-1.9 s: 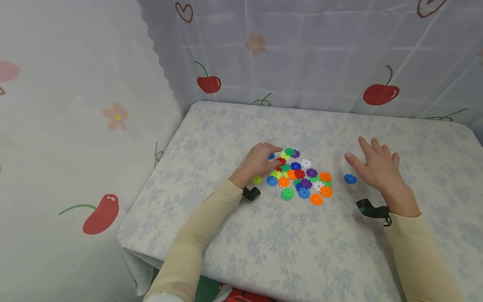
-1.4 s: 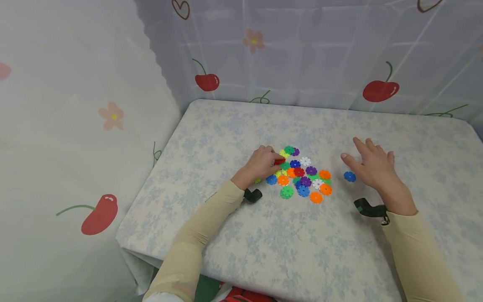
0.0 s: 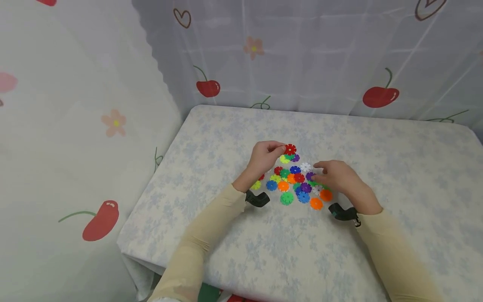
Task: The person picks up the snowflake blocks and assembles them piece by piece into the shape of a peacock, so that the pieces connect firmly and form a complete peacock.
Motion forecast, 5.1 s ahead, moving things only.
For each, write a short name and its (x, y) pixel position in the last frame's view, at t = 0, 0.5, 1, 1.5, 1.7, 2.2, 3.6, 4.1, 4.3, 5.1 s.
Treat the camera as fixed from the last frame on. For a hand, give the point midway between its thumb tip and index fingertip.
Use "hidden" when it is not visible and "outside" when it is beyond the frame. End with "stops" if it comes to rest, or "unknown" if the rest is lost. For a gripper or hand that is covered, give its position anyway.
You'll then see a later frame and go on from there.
red snowflake block: (291, 149) (294, 143) (291, 143) (295, 146) (296, 149) (299, 151) (303, 155) (303, 155) (300, 153) (293, 151)
purple snowflake block: (310, 176) (311, 176) (311, 175) (316, 158) (315, 154) (313, 156) (311, 158) (311, 158) (308, 156) (302, 158)
left hand: (287, 148) (291, 141) (288, 141) (292, 144) (294, 147) (296, 149) (302, 156) (301, 156) (300, 153) (294, 152)
right hand: (316, 173) (314, 179) (314, 177) (317, 157) (317, 153) (317, 155) (315, 160) (312, 161) (313, 158) (324, 181)

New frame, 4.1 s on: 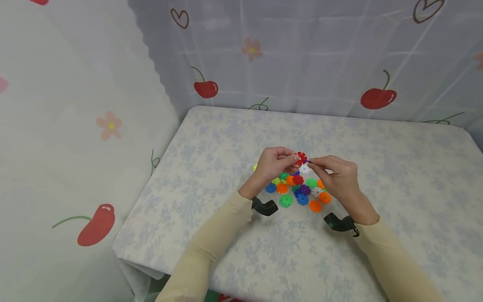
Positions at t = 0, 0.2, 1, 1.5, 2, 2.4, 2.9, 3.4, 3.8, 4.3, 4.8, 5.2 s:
red snowflake block: (301, 158) (299, 155) (292, 154) (294, 155) (298, 159) (300, 162) (302, 162) (300, 164) (300, 161) (295, 157) (298, 160) (299, 157)
purple snowflake block: (309, 161) (307, 159) (300, 160) (302, 163) (304, 168) (306, 171) (307, 171) (304, 173) (304, 172) (295, 168) stops
orange snowflake block: (321, 184) (321, 184) (322, 181) (323, 180) (324, 165) (318, 163) (311, 164) (308, 168) (309, 165) (301, 164) (303, 169) (305, 164)
orange snowflake block: (325, 198) (325, 198) (325, 198) (325, 198) (325, 198) (325, 198) (325, 198) (325, 198) (325, 198) (325, 198) (323, 196) (323, 170)
right hand: (311, 164) (312, 160) (323, 183) (324, 183) (326, 169) (321, 164) (315, 166) (310, 169) (313, 164) (324, 193) (327, 197) (329, 172)

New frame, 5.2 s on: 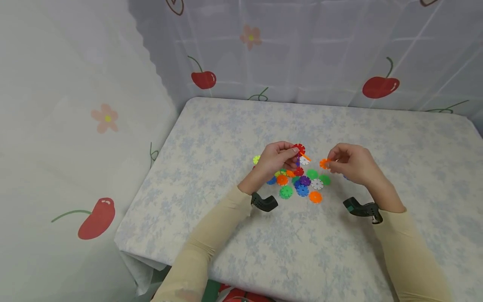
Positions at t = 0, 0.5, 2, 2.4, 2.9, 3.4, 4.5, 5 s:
red snowflake block: (300, 149) (306, 156) (307, 160) (306, 154) (291, 142) (290, 142) (310, 163) (313, 168)
purple snowflake block: (298, 161) (306, 167) (306, 170) (308, 164) (302, 143) (301, 140) (306, 173) (307, 177)
orange snowflake block: (306, 157) (315, 163) (315, 168) (315, 160) (300, 136) (296, 134) (316, 173) (318, 178)
orange snowflake block: (325, 163) (321, 155) (317, 159) (317, 153) (292, 133) (288, 133) (321, 164) (322, 171)
white snowflake block: (317, 184) (317, 184) (317, 184) (317, 184) (317, 184) (316, 181) (331, 156) (321, 162)
left hand: (301, 153) (307, 159) (307, 163) (306, 157) (297, 146) (295, 145) (311, 164) (313, 168)
right hand: (330, 164) (327, 155) (322, 159) (323, 149) (314, 181) (314, 184) (332, 153) (326, 162)

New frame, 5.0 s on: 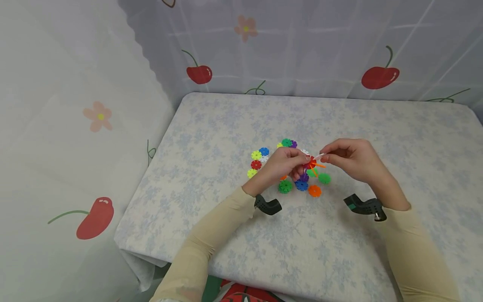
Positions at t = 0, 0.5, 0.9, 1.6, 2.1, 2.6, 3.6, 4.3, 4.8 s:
red snowflake block: (311, 163) (308, 164) (308, 164) (307, 164) (300, 145) (295, 138) (297, 140) (300, 137) (301, 139)
purple snowflake block: (305, 172) (304, 171) (303, 172) (301, 171) (310, 147) (307, 139) (307, 137) (311, 132) (311, 133)
orange snowflake block: (316, 173) (313, 171) (311, 173) (310, 167) (307, 140) (303, 131) stops
orange snowflake block: (320, 166) (319, 166) (318, 168) (317, 168) (300, 137) (294, 129) (292, 131) (295, 127) (293, 131)
white snowflake block: (318, 157) (316, 157) (316, 158) (314, 157) (292, 140) (286, 133) (286, 135) (289, 133) (289, 139)
left hand: (311, 163) (309, 164) (309, 162) (306, 162) (303, 151) (297, 141) (297, 143) (297, 141) (298, 145)
right hand: (324, 156) (322, 158) (322, 158) (320, 159) (331, 137) (319, 173) (325, 181) stops

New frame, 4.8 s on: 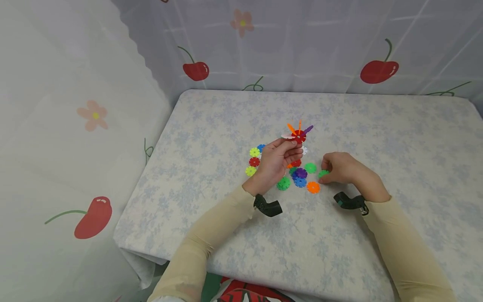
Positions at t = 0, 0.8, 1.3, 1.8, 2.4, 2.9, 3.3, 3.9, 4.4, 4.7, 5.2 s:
red snowflake block: (299, 136) (303, 141) (305, 145) (308, 149) (310, 159) (311, 161) (309, 159) (301, 148) (299, 143) (308, 152) (305, 156)
purple snowflake block: (309, 129) (314, 136) (317, 142) (319, 149) (320, 164) (316, 161) (312, 159) (307, 155) (310, 144) (319, 152) (310, 156)
orange snowflake block: (300, 126) (306, 131) (310, 136) (315, 142) (320, 157) (321, 164) (319, 163) (310, 146) (305, 136) (316, 144) (317, 160)
orange snowflake block: (291, 128) (297, 131) (300, 133) (306, 139) (315, 151) (323, 157) (322, 157) (306, 139) (297, 133) (308, 141) (321, 155)
white snowflake block: (287, 136) (292, 139) (294, 141) (298, 144) (306, 152) (316, 156) (315, 155) (297, 137) (289, 138) (299, 145) (313, 153)
light green snowflake block: (324, 174) (326, 160) (330, 146) (334, 140) (336, 138) (331, 142) (328, 144) (329, 141) (329, 142) (333, 136) (320, 145)
left hand: (297, 142) (304, 147) (305, 149) (308, 154) (310, 163) (312, 164) (310, 162) (301, 146) (300, 137) (310, 143) (313, 152)
right hand: (324, 177) (326, 158) (331, 145) (337, 138) (340, 135) (335, 140) (332, 142) (334, 139) (334, 139) (338, 135) (327, 145)

